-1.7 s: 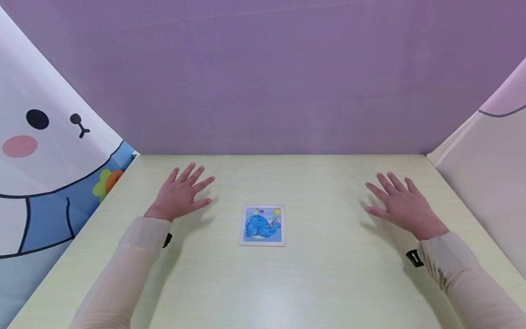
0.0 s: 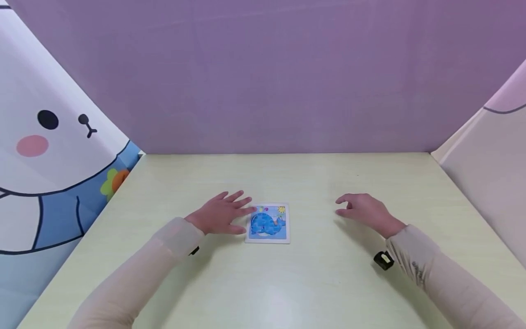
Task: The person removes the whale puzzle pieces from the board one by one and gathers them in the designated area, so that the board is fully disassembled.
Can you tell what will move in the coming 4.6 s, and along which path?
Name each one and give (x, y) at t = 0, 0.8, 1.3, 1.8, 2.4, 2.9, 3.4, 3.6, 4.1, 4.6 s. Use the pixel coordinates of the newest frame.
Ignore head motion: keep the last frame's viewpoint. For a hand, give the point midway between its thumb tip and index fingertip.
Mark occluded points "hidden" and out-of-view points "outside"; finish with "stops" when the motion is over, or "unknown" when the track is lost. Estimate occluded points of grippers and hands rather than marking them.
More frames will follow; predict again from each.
left hand: (249, 221) (262, 228) (266, 227) unknown
right hand: (336, 208) (312, 211) (292, 210) (284, 212) stops

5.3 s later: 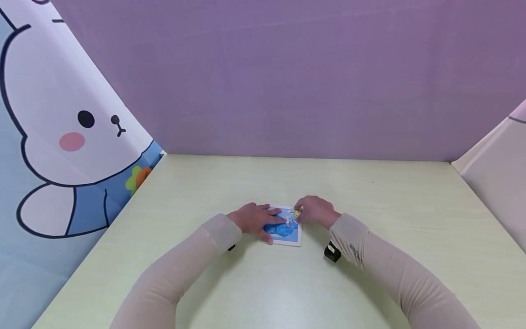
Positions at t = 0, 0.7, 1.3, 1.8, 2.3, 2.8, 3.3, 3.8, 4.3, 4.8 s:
puzzle piece with yellow sun: (295, 215) (295, 216) (292, 216) (296, 215) (311, 215) (330, 214) (347, 214) (366, 214) (381, 209) (385, 214)
right hand: (294, 216) (293, 219) (290, 216) (295, 211) (311, 210) (330, 210) (347, 210) (366, 210) (381, 204) (388, 209)

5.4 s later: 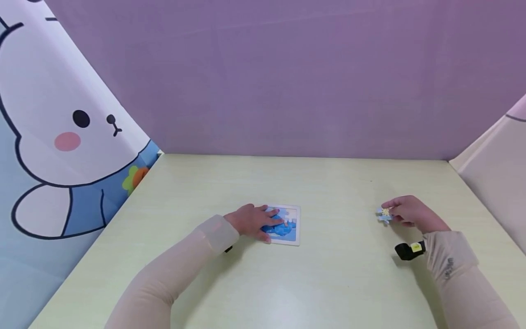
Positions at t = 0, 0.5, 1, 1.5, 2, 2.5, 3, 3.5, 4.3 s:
right hand: (386, 210) (387, 212) (387, 211) (367, 210) (337, 212) (320, 218) (307, 222) (296, 224) (291, 226)

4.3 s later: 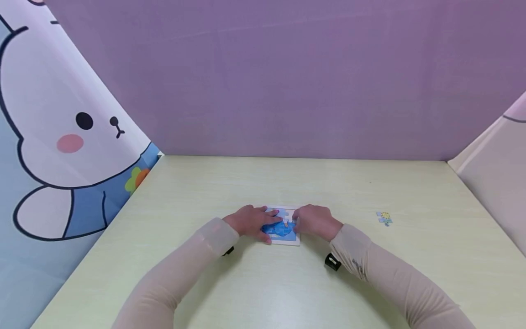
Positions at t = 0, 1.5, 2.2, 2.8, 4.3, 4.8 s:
puzzle piece with whale tail: (290, 225) (291, 225) (294, 225) (312, 227) (365, 225) (385, 227)
right hand: (292, 227) (292, 222) (299, 221) (312, 220) (367, 223) (386, 226)

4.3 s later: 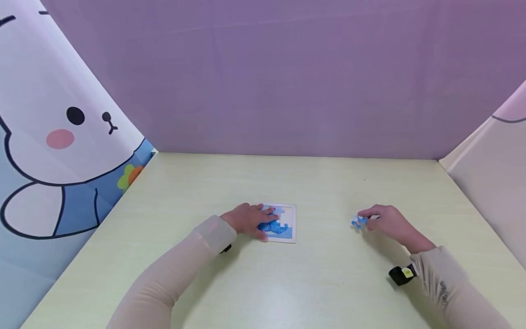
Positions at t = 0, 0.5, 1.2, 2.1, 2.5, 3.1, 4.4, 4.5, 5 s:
puzzle piece with whale tail: (360, 222) (379, 224) (385, 230) (383, 236) (386, 233) stops
right hand: (362, 220) (380, 224) (386, 229) (386, 235) (388, 234) (384, 232) (303, 224) (299, 225) (287, 229)

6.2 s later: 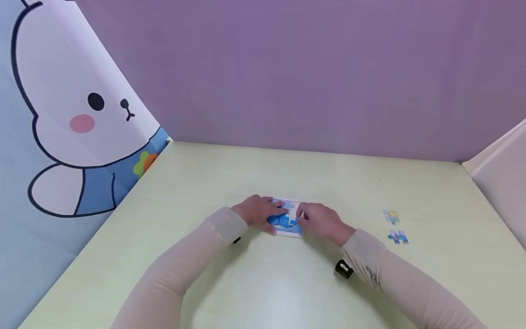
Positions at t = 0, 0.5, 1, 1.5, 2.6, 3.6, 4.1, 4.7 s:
blue corner puzzle piece: (296, 228) (304, 231) (335, 239) (374, 248) (409, 266) (407, 266) (406, 266) hidden
left hand: (281, 223) (281, 223) (280, 227) (274, 237) (268, 245) (268, 243) (267, 243) (272, 232)
right hand: (297, 221) (307, 226) (339, 233) (377, 242) (412, 258) (404, 256) (389, 247) (336, 225)

